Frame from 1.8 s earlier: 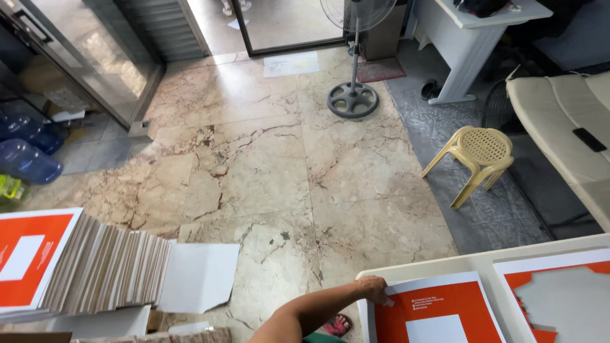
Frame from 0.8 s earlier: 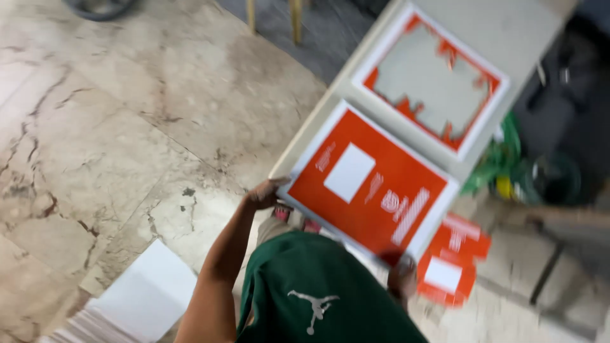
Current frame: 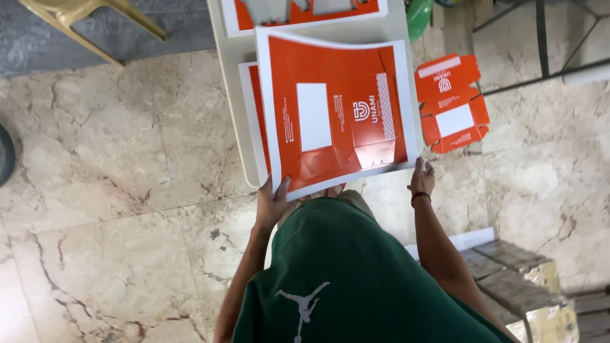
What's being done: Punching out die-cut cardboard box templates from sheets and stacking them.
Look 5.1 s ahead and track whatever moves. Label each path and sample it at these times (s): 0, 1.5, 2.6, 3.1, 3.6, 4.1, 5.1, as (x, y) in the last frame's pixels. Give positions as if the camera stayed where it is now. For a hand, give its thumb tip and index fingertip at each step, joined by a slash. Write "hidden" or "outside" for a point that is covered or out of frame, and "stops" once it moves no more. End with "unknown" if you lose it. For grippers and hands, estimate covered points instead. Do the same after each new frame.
orange die-cut sheets with white border: (338, 112) (326, 133) (330, 131) (331, 135) (330, 135) (334, 131) (350, 137)
left hand: (287, 177)/(282, 169) (388, 150)/(363, 115) (373, 143)/(370, 96) (363, 142)/(367, 112) (361, 129)/(371, 107) (328, 182)/(354, 170) (377, 147)/(383, 137)
right hand: (419, 155)/(425, 162) (405, 171)/(404, 177) (387, 63)/(381, 74) (375, 83)/(387, 93) (453, 133)/(446, 141) (351, 203)/(355, 201) (377, 176)/(369, 176)

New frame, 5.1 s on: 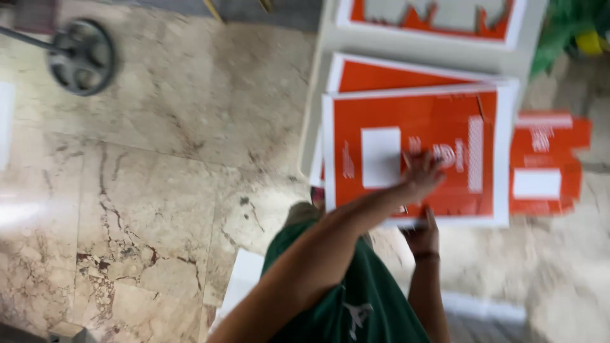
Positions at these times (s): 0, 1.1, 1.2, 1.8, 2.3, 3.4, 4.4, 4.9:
orange die-cut sheets with white border: (416, 155) (411, 142) (411, 141) (413, 140) (415, 136) (422, 138) (411, 146) (460, 203)
left hand: (442, 176)/(453, 169) (413, 162)/(431, 153) (407, 169)/(424, 151) (397, 180)/(413, 154) (364, 192)/(384, 161) (355, 169)/(383, 133) (358, 119)/(357, 88) (378, 187)/(374, 143)
right hand: (429, 206)/(419, 202) (439, 185)/(437, 203) (440, 184)/(439, 203) (437, 196)/(434, 205) (370, 201)/(369, 207) (365, 206)/(354, 200) (381, 201)/(372, 205) (503, 288)/(514, 307)

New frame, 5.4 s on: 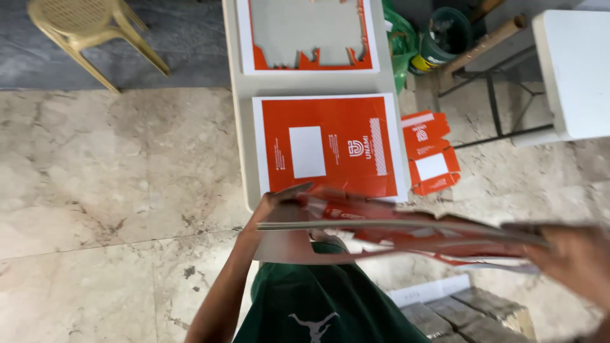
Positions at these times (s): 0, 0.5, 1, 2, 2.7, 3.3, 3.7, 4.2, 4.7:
orange die-cut sheets with white border: (396, 233) (323, 171) (322, 166) (330, 151) (324, 149) (325, 155) (328, 162) (331, 163) (331, 158)
left hand: (304, 208)/(311, 184) (274, 202)/(246, 181) (280, 194)/(244, 190) (321, 170)/(296, 142) (379, 182)/(384, 154) (374, 200)/(382, 161) (369, 197)/(386, 162) (367, 191)/(387, 162) (390, 186)/(377, 142)
right hand: (515, 243)/(508, 241) (398, 172)/(414, 187) (399, 194)/(400, 212) (387, 169)/(392, 177) (387, 169)/(393, 182) (388, 199)/(391, 212) (389, 204)/(385, 204) (386, 198)/(382, 202) (393, 189)/(392, 190)

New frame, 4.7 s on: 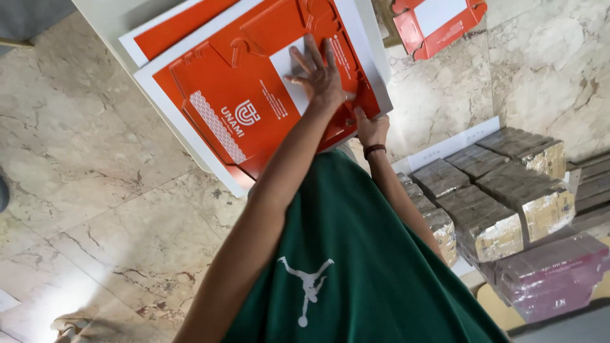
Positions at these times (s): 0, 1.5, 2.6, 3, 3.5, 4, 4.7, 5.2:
left hand: (357, 95)/(324, 36) (284, 129)/(285, 86) (227, 175)/(196, 170) (262, 198)/(214, 175) (250, 192)/(208, 175) (222, 151)/(203, 157) (225, 154)/(194, 159) (223, 158)/(187, 159)
right hand: (356, 105)/(357, 105) (310, 140)/(308, 140) (332, 156)/(334, 163) (361, 100)/(381, 85) (365, 98)/(385, 89) (358, 78)/(385, 72) (349, 79)/(379, 63) (342, 65)/(375, 49)

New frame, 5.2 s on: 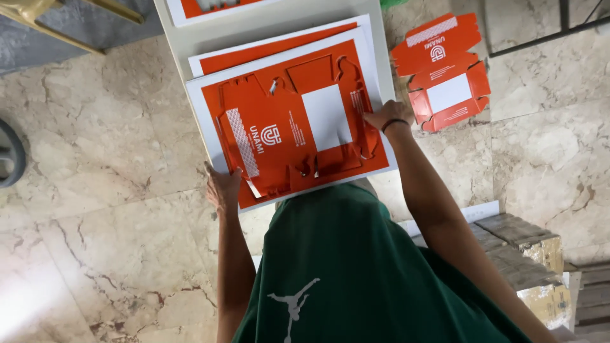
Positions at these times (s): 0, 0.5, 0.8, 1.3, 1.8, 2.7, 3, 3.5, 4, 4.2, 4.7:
orange die-cut sheets with white border: (291, 119) (300, 115) (291, 110) (275, 39) outside outside outside stops
orange flat box templates: hidden (302, 128) (302, 128) (302, 128) (302, 128) (302, 128) (302, 128) (303, 127) (291, 132) (291, 139) (266, 116)
left hand: (238, 172)/(206, 166) (233, 169)/(211, 163) (232, 164)/(203, 159) (195, 84)/(163, 71) outside (211, 23)/outside (217, 25)/outside (227, 117)/(194, 110) (224, 132)/(205, 122) (220, 143)/(202, 133) (179, 146)/(171, 136)
right hand: (359, 118)/(388, 113) (380, 101)/(394, 89) (375, 95)/(394, 82) (364, 24)/(381, 3) outside outside outside (356, 92)/(367, 71) (355, 88)/(356, 90) (341, 98)/(354, 91) (342, 98)/(336, 93)

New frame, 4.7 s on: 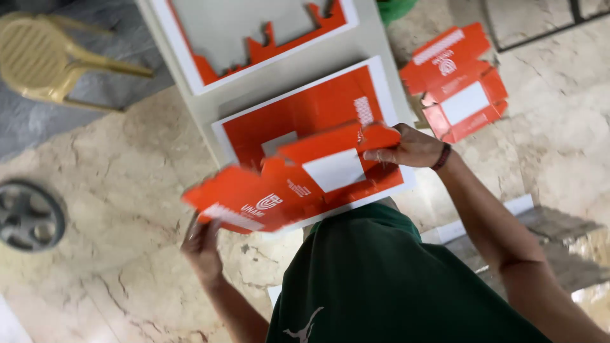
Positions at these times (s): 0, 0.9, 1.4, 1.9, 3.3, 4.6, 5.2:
orange flat box templates: (295, 181) (491, 113) (463, 90) (450, 92) (454, 81) stops
left hand: (218, 221)/(209, 213) (454, 56)/(459, 39) (439, 40)/(445, 30) (435, 53)/(433, 42) (258, 196)/(243, 191) (257, 214)/(272, 207) (274, 211)/(265, 209)
right hand: (370, 161)/(362, 155) (531, 166)/(525, 167) (497, 129)/(496, 133) (464, 124)/(462, 134) (395, 156)/(406, 148) (395, 155)/(406, 140) (396, 156)/(407, 143)

